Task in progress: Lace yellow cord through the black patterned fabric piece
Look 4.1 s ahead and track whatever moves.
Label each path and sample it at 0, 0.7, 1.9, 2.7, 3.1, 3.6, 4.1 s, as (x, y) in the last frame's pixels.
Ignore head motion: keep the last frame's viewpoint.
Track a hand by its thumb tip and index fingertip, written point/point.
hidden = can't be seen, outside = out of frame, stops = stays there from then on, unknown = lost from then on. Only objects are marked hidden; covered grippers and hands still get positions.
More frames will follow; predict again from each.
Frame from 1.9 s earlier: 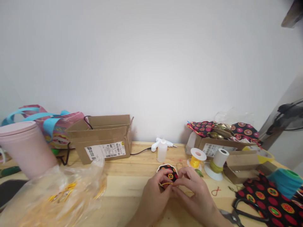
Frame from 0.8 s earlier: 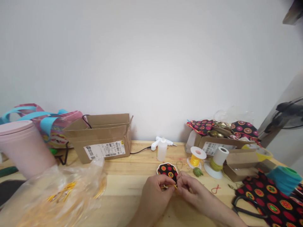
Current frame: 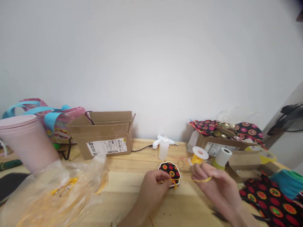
yellow cord: (174, 182) (176, 180) (177, 177) (177, 181) stops
left hand: (172, 180)/(172, 179) (178, 183)/(179, 180) (176, 175)/(177, 177) (177, 180)/(178, 181) (178, 182)/(181, 184) (178, 181)/(180, 184) (178, 180)/(180, 179)
right hand: (211, 165)/(213, 180) (181, 178)/(179, 186) (185, 172)/(183, 174) (181, 178)/(177, 181) (180, 178)/(180, 187) stops

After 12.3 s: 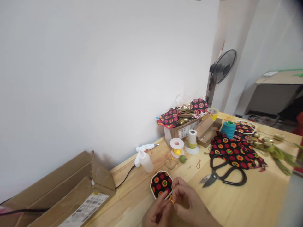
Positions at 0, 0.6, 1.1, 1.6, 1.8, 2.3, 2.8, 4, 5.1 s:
yellow cord: (171, 200) (170, 196) (170, 196) (174, 196) (167, 186) stops
right hand: (173, 203)/(176, 204) (176, 206)/(172, 190) (178, 191)/(181, 199) (183, 189)/(186, 198) (172, 185)/(168, 187) (167, 181)/(166, 187) (167, 180)/(168, 186) (167, 178)/(168, 182) (169, 177)/(168, 181)

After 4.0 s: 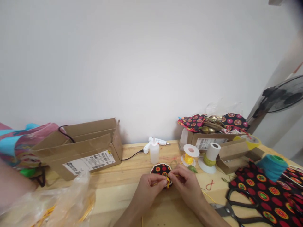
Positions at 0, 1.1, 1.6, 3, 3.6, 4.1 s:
left hand: (168, 180)/(172, 181) (167, 180)/(171, 175) (167, 180)/(170, 177) (169, 181)/(174, 179) (167, 178)/(172, 177) (168, 179)/(172, 182)

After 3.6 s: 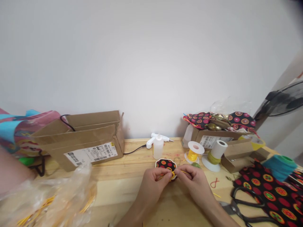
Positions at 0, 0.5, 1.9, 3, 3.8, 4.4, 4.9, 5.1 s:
left hand: (173, 172)/(177, 172) (173, 174)/(178, 177) (173, 174)/(177, 174) (172, 173)/(174, 175) (172, 174)/(176, 179) (169, 172)/(172, 175) (170, 174)/(170, 171) (171, 174)/(171, 171)
right hand: (175, 169)/(174, 177) (175, 170)/(174, 178) (176, 169)/(175, 175) (183, 163)/(183, 171) (175, 176)/(171, 175) (176, 175)/(171, 176) (175, 176)/(170, 176) (174, 175)/(168, 180)

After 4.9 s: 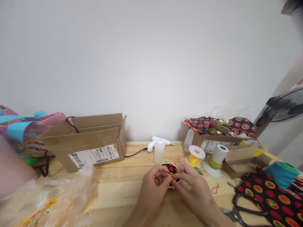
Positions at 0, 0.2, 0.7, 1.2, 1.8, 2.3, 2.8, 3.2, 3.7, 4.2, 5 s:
left hand: (171, 177)/(171, 175) (172, 178)/(172, 175) (173, 180)/(173, 177) (172, 179)/(173, 176) (174, 179)/(175, 181) (174, 179)/(178, 181) (177, 181)/(181, 184) (177, 181)/(181, 185) (173, 176)/(178, 184) (173, 176)/(178, 175) (169, 172)/(170, 174)
right hand: (176, 179)/(171, 180) (175, 179)/(169, 183) (182, 176)/(186, 185) (175, 184)/(175, 179) (178, 175)/(175, 179) (183, 169)/(181, 174) (182, 168)/(182, 178) (186, 165)/(187, 176) (186, 167)/(185, 175) (183, 165)/(181, 172) (175, 162)/(171, 160)

